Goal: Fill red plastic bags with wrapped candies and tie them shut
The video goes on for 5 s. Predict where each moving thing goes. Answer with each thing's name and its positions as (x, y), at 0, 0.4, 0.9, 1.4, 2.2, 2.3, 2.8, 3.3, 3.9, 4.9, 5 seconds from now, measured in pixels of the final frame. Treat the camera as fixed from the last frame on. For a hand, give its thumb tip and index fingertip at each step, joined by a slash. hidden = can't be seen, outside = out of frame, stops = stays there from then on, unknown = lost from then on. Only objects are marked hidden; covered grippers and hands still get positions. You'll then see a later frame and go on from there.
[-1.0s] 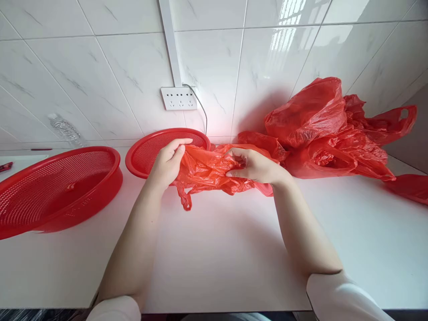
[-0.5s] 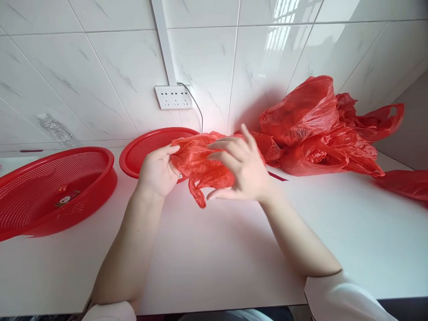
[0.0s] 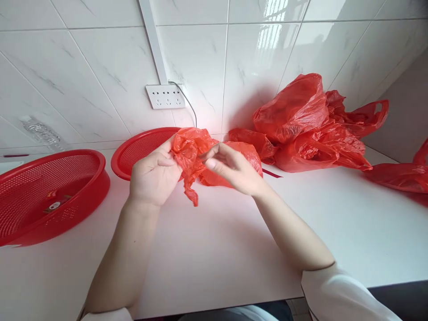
red plastic bag: (192, 156) (203, 178) (198, 203) (213, 194) (206, 235) (201, 233) (200, 215) (189, 202) (178, 190) (181, 183) (181, 183)
red plastic colander basket: (148, 152) (148, 152) (148, 152) (148, 152) (148, 152) (148, 152) (148, 152) (148, 152) (148, 152) (169, 132) (171, 132)
pink and white candy packet: hidden hidden hidden (166, 152) (166, 152) (166, 152) (166, 152) (166, 152) (166, 152) (192, 158) (195, 159)
left hand: (180, 161)/(197, 132) (192, 167)/(193, 147) (186, 184)/(183, 168) (205, 196)/(205, 190) (192, 238)/(197, 224) (186, 244)/(188, 225) (177, 236)/(182, 208) (189, 219)/(196, 199) (139, 176)/(139, 191) (150, 185)/(152, 179) (152, 186)/(154, 180)
right hand: (207, 163)/(209, 162) (214, 156)/(215, 154) (225, 165)/(220, 164) (212, 172)/(205, 165) (222, 242)/(213, 240) (232, 239)/(221, 229) (234, 215)/(226, 216) (213, 207)/(202, 193) (200, 190)/(194, 183) (196, 165)/(192, 161) (197, 163)/(197, 158)

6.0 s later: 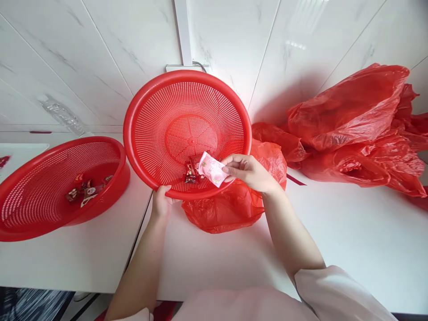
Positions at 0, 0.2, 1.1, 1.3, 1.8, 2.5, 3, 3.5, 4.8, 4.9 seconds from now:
red plastic colander basket: (188, 135) (186, 136) (205, 140) (196, 136) (185, 135) (206, 136) (194, 137) (191, 138) (214, 140) (205, 137)
red candy with white dots: hidden hidden (216, 177) (220, 178) (221, 180) (221, 218) stops
dark and silver wrapped candy: (191, 178) (191, 179) (194, 182) (195, 180) (191, 178) (206, 181) (210, 180) (234, 198) (242, 213) (242, 213)
flat red candy packet: hidden (201, 161) (209, 167) (204, 165) (200, 163) (212, 165) (206, 164) (205, 164) (220, 171) (227, 172)
small dark red candy: hidden hidden hidden hidden (216, 161) (233, 166) (223, 162) (221, 162) hidden hidden
square red and gold candy: (191, 168) (189, 168) (198, 169) (194, 169) (189, 167) (203, 169) (196, 171) (195, 174) (205, 174) (201, 170)
left hand: (171, 185)/(173, 177) (171, 184)/(174, 175) (178, 187)/(179, 183) (175, 185)/(176, 178) (171, 184)/(172, 177) (187, 189)/(188, 179) (181, 186)/(183, 181) (181, 185)/(182, 181) (187, 189)/(189, 181) (183, 187)/(185, 179)
right hand: (224, 170)/(219, 169) (228, 175)/(223, 175) (221, 174)/(214, 174) (225, 173)/(217, 172) (231, 174)/(219, 173) (208, 185)/(206, 177) (215, 178)/(206, 177) (234, 184)/(234, 192) (224, 167)/(224, 166) (230, 162)/(228, 166)

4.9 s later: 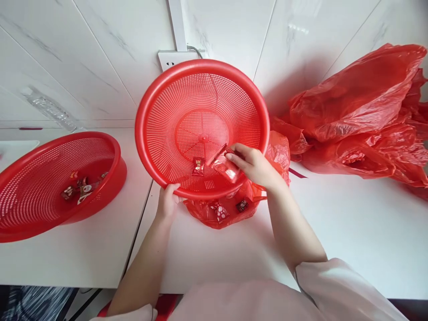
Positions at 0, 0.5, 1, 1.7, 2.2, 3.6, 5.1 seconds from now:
red plastic colander basket: (202, 130) (174, 124) (196, 127) (180, 125) (220, 127) (174, 139) (19, 194)
flat red candy packet: (226, 166) (228, 199) stops
small dark red candy: hidden (208, 158) (208, 180) (217, 195) hidden hidden hidden
square red and gold candy: (199, 165) (188, 161) (196, 164) (189, 162) (208, 172) (221, 201) (221, 201)
left hand: (180, 182)/(182, 175) (172, 179)/(172, 170) (179, 182)/(180, 173) (176, 179)/(173, 168) (187, 183)/(189, 177) (166, 176)/(166, 172) unknown
right hand: (228, 156)/(227, 160) (223, 166)/(220, 173) (212, 182)/(202, 182) (215, 178)/(206, 179) (210, 174)/(202, 172) (227, 178)/(218, 179) (197, 196)/(192, 181)

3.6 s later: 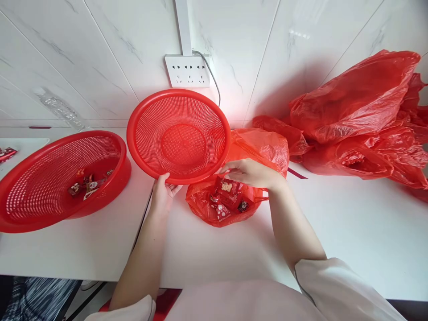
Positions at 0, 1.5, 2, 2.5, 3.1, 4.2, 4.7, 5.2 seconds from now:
red plastic bag: (224, 201) (224, 201) (224, 201) (224, 201) (224, 201) (233, 176) (229, 188) (243, 189)
red plastic colander basket: (179, 137) (51, 175) (29, 219) (39, 195) (33, 197) stops
red plastic colander basket: (64, 180) hidden hidden (189, 142) stops
right hand: (229, 175)/(220, 177) (201, 189)/(196, 175) (130, 211)/(131, 194) (111, 214)/(102, 184) (246, 194)/(245, 192) unknown

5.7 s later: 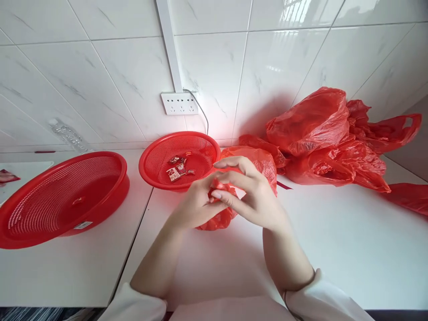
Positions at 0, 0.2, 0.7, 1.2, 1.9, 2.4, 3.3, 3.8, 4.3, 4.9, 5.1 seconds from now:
red plastic bag: (217, 210) (213, 206) (204, 206) (219, 206) (221, 196) (233, 193) (276, 247) (396, 213) stops
red plastic bag: (253, 162) (253, 162) (253, 162) (253, 162) (253, 162) (253, 162) (253, 162) (253, 162) (245, 173) (243, 192) (242, 203)
left hand: (232, 195)/(227, 189) (219, 176)/(221, 189) (218, 188)/(222, 185) (207, 181)/(214, 179) (192, 181)/(191, 187) (185, 186)/(184, 181) (191, 189)/(187, 184) (192, 189)/(188, 187) (203, 197)/(203, 193) (223, 200)/(219, 207) (214, 215)/(215, 213)
right hand: (220, 190)/(219, 187) (224, 178)/(215, 176) (229, 202)/(228, 203) (223, 182)/(213, 175) (247, 168)/(246, 164) (275, 173)/(267, 171) (295, 232)/(289, 234) (314, 192)/(305, 187) (241, 173)/(245, 163) (259, 186)/(251, 171) (259, 188)/(253, 175)

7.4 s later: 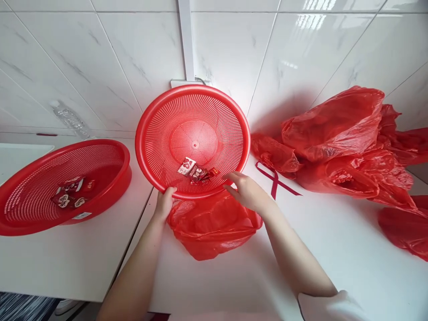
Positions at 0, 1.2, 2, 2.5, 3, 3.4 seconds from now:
red plastic colander basket: (193, 142) (197, 138) (213, 141) (209, 138) (211, 138) (214, 143)
small red and yellow candy: (215, 171) (218, 198) (210, 216) stops
shiny red wrapped candy: hidden (209, 176) (218, 179) (219, 178) (212, 226) (212, 226)
red candy with white and gold print: hidden hidden (210, 185) (210, 190) (210, 192) (218, 189)
left hand: (177, 188)/(177, 184) (177, 187)/(179, 184) (187, 189)/(189, 182) stops
right hand: (227, 185)/(221, 179) (222, 191)/(217, 192) (221, 181)/(216, 176) (224, 175)/(220, 173) (214, 195)/(208, 186) (219, 183)/(212, 182)

